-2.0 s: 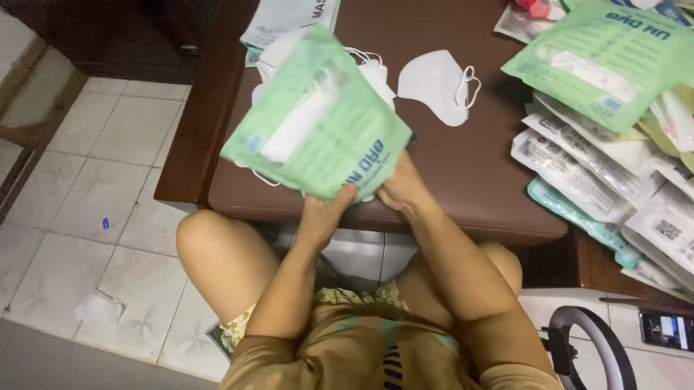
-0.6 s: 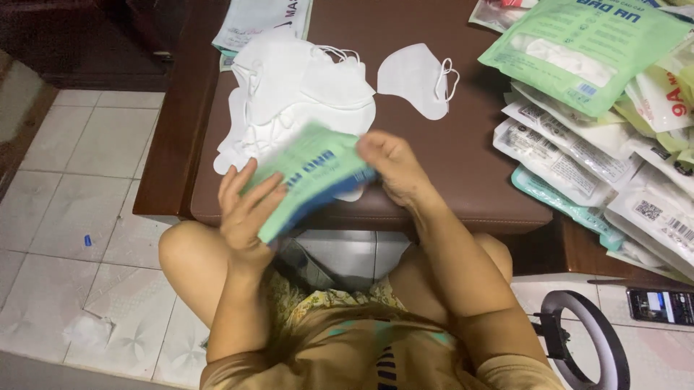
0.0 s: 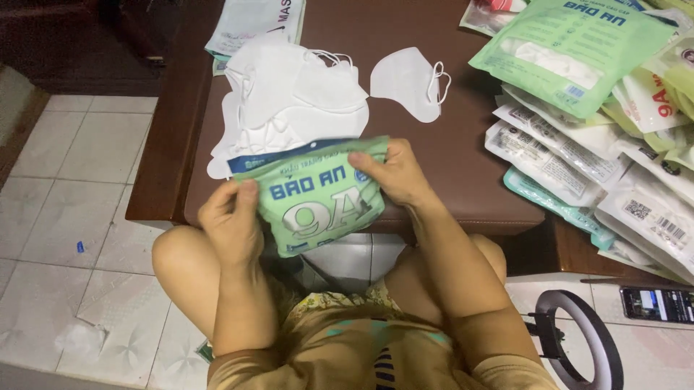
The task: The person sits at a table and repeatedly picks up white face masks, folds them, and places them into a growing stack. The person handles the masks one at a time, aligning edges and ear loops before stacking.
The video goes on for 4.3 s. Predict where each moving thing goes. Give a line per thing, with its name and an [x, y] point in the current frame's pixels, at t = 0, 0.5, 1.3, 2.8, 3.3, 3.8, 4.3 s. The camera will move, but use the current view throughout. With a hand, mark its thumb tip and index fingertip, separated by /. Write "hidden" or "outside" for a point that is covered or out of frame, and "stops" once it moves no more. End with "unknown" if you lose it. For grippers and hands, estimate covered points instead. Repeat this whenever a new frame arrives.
green Bao An 9A mask pouch: [314, 197] [296, 169] [519, 37] [414, 50] [382, 53] stops
stack of white face masks: [406, 82] [406, 82] [411, 87] [201, 36] [216, 55] stops
left hand: [250, 179]/[254, 184] [254, 150]/[258, 149] [411, 71]/[395, 54] [180, 40]/[135, 8] [200, 44]/[193, 26] [205, 54]/[209, 35] [201, 53]/[207, 34]
right hand: [341, 155]/[348, 164] [319, 188]/[320, 171] [510, 77]/[540, 61] [428, 66]/[438, 62] [314, 107]/[316, 86] [313, 90]/[317, 82] [311, 85]/[311, 80]

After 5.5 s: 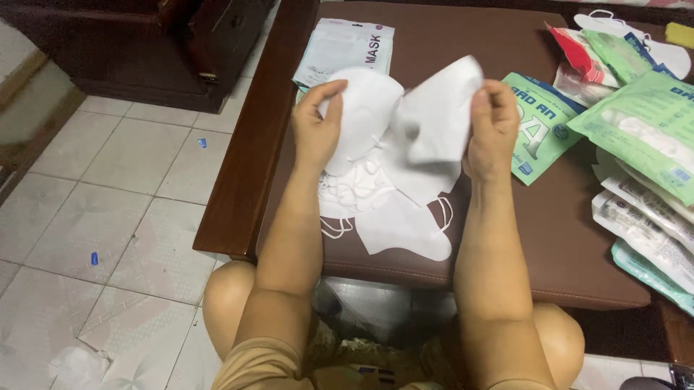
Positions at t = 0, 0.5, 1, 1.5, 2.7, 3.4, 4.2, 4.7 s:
stack of white face masks: [358, 115] [373, 154] [353, 119] [364, 155] [345, 113] [357, 109] [342, 106] [349, 107]
white face mask: [437, 114] [381, 152] hidden hidden hidden hidden hidden hidden
white face mask: hidden hidden [412, 137] [394, 149] hidden hidden hidden hidden
white face mask: hidden hidden hidden hidden [420, 128] [360, 109] hidden hidden
left hand: [338, 98]/[345, 83] [382, 131]/[387, 117] [323, 101]/[335, 85] [382, 122]/[385, 121] [319, 90]/[327, 81] [327, 97]/[320, 73] [310, 96]/[318, 83] [318, 100]/[329, 85]
right hand: [485, 93]/[481, 88] [403, 119]/[402, 112] [434, 132]/[427, 127] [402, 129]/[403, 121] [453, 105]/[464, 75] [436, 108]/[435, 102] [431, 168]/[437, 153] [431, 172]/[439, 155]

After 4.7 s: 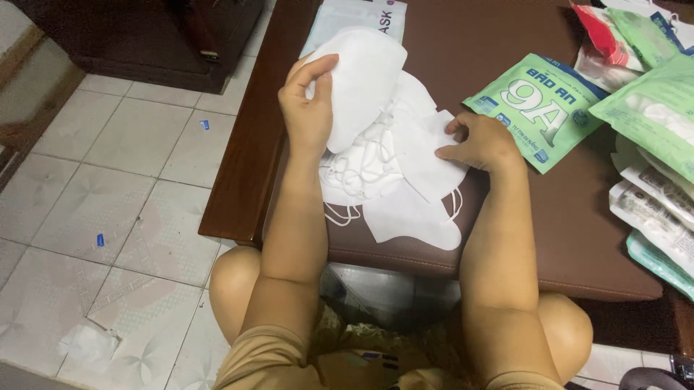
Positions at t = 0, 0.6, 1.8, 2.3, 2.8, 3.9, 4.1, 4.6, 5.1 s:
stack of white face masks: [358, 85] [361, 82] [356, 90] [345, 85] [329, 75] [393, 121] [394, 118] [396, 118] [305, 75]
white face mask: [430, 154] [429, 173] hidden hidden hidden hidden hidden hidden hidden
white face mask: hidden hidden [443, 123] [350, 88] hidden hidden hidden hidden hidden
white face mask: hidden hidden hidden [391, 149] [386, 144] [403, 122] [403, 118] [401, 118] hidden
left hand: [325, 76]/[337, 59] [334, 78]/[345, 61] [324, 76]/[333, 65] [313, 70]/[311, 69] [294, 76]/[299, 58] [365, 80]/[370, 102] [358, 75]/[345, 107] [367, 72]/[372, 101] [271, 63]/[241, 38]
right hand: [441, 155]/[449, 137] [451, 155]/[449, 142] [458, 105]/[464, 101] [415, 106]/[419, 106] [408, 133]/[414, 125] [434, 98]/[442, 84] [446, 95]/[448, 95] [447, 91]/[451, 96] [387, 143]/[398, 141]

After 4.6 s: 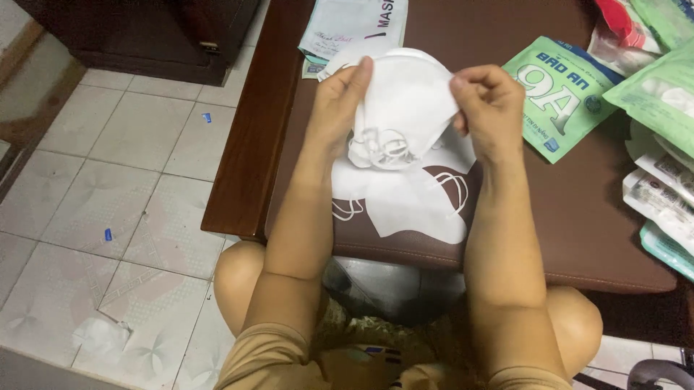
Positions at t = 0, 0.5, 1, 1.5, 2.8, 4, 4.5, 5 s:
stack of white face masks: [399, 108] [304, 65] [322, 66] [337, 71] [354, 79] [388, 126] [334, 72] [365, 93]
white face mask: hidden [390, 128] [391, 131] [467, 87] hidden hidden hidden hidden
white face mask: [414, 207] [414, 207] [414, 207] [414, 207] [427, 203] [389, 133] hidden hidden
white face mask: hidden [334, 172] [334, 172] [334, 172] [334, 172] [334, 172] [334, 172] [423, 178]
left hand: [368, 60]/[373, 91] [268, 53]/[237, 27] [279, 57]/[275, 41] [308, 64]/[315, 49] [309, 62]/[327, 56] [386, 99]/[385, 96] [294, 57]/[309, 58] [339, 68]/[346, 66]
right hand: [453, 78]/[457, 84] [390, 134]/[401, 132] [363, 152]/[379, 103] [500, 81]/[500, 74] [443, 200]/[460, 180] [383, 138]/[395, 134] [381, 189]/[418, 156] [482, 177]/[489, 170]

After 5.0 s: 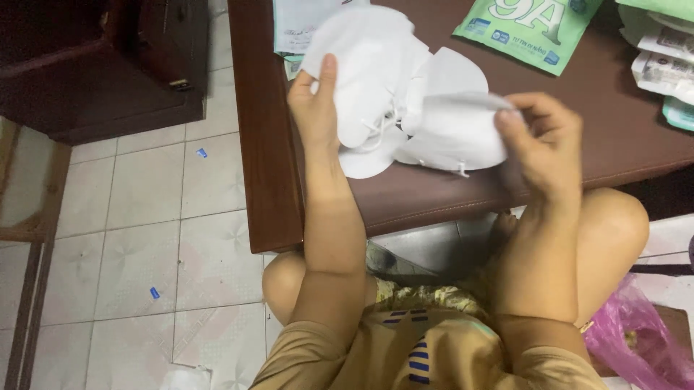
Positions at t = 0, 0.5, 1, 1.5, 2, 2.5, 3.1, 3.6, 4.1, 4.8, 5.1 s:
stack of white face masks: [360, 74] [385, 97] [327, 76] [345, 77] [356, 68] [349, 75] [383, 78] [289, 73] [297, 71] [300, 67] [353, 77]
white face mask: [455, 132] [393, 96] hidden hidden hidden hidden hidden hidden hidden hidden hidden
white face mask: [453, 76] [453, 76] [445, 94] [449, 93] [492, 42] [479, 20] [417, 68] hidden hidden hidden hidden
white face mask: [367, 160] [367, 160] [367, 160] [367, 160] [367, 160] [367, 160] [367, 160] [367, 160] [350, 160] [361, 129] [438, 109]
left hand: [329, 58]/[332, 55] [363, 73]/[364, 72] [291, 64]/[298, 45] [310, 53]/[313, 48] [326, 57]/[320, 48] [329, 61]/[325, 54] [349, 55]/[351, 66] [250, 75]/[255, 57] [255, 73]/[268, 58] [264, 69]/[270, 57] [327, 56]/[322, 59]
right hand: [500, 113]/[503, 105] [427, 49]/[427, 46] [447, 89]/[451, 53] [448, 82]/[448, 57] [500, 28]/outside [477, 9]/outside [427, 52]/[421, 46] [385, 107]/[383, 93] [365, 175]/[358, 162] [387, 133]/[363, 123] [448, 89]/[434, 41]

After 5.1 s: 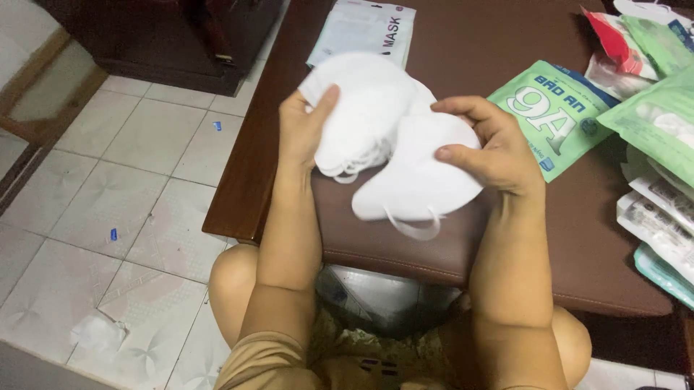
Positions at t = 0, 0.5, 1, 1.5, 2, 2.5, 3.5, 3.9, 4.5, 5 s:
stack of white face masks: [358, 110] [383, 149] [341, 101] [349, 102] [353, 103] [367, 110] [379, 148] [379, 137] stops
white face mask: [421, 168] [387, 158] hidden hidden hidden hidden hidden hidden hidden hidden
white face mask: [421, 95] [421, 95] [421, 95] [417, 126] [418, 123] [419, 117] [375, 151] [373, 141] [375, 143] [379, 141]
left hand: [341, 83]/[337, 85] [382, 126]/[375, 119] [309, 77]/[308, 73] [322, 76]/[319, 74] [326, 76]/[322, 76] [357, 97]/[349, 91] [388, 125]/[380, 115] [377, 112]/[370, 106] [380, 119]/[373, 109] [383, 120]/[375, 111]
right hand: [434, 154]/[438, 107] [408, 133]/[419, 113] [406, 126]/[445, 86] [436, 107]/[438, 105] [438, 106]/[442, 103] [432, 122]/[433, 90] [397, 124]/[405, 112] [410, 117]/[419, 105] [402, 134]/[411, 118] [402, 135]/[412, 115]

